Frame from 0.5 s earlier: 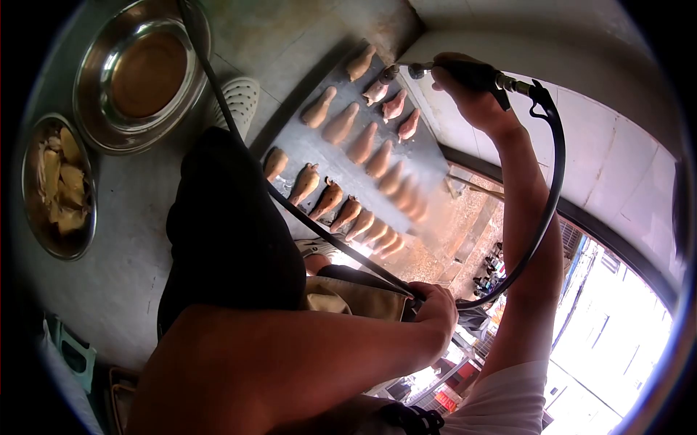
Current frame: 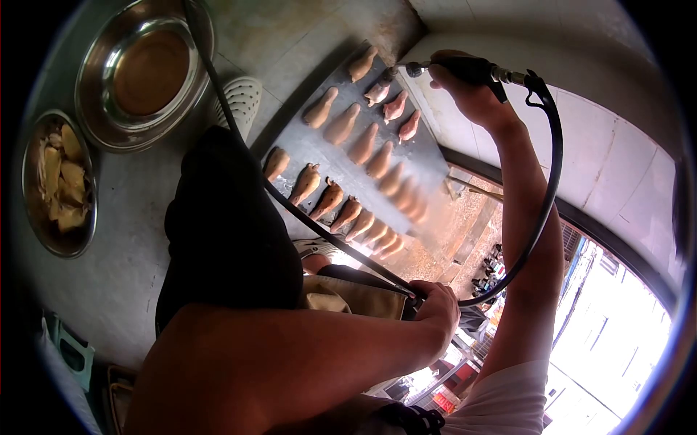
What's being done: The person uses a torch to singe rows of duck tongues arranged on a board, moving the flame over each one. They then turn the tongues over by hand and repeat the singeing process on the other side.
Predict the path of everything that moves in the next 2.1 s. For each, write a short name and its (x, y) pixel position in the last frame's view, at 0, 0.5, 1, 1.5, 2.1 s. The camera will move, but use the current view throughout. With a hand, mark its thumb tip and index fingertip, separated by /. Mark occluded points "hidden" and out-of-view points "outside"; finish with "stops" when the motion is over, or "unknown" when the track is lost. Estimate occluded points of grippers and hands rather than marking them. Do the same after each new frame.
gas torch with black handle: (465, 70) (470, 76) (468, 69) (456, 122) (397, 225)
black gas hose: (415, 291) (414, 291) (414, 292) (402, 299) (357, 307)
left hand: (425, 318)/(427, 297) (425, 320)/(427, 299) (428, 317)/(425, 297) (408, 329)/(406, 314) (363, 340)/(364, 323)
right hand: (434, 71)/(438, 72) (440, 77)/(441, 72) (436, 70)/(438, 64) (430, 124)/(430, 108) (396, 211)/(405, 196)

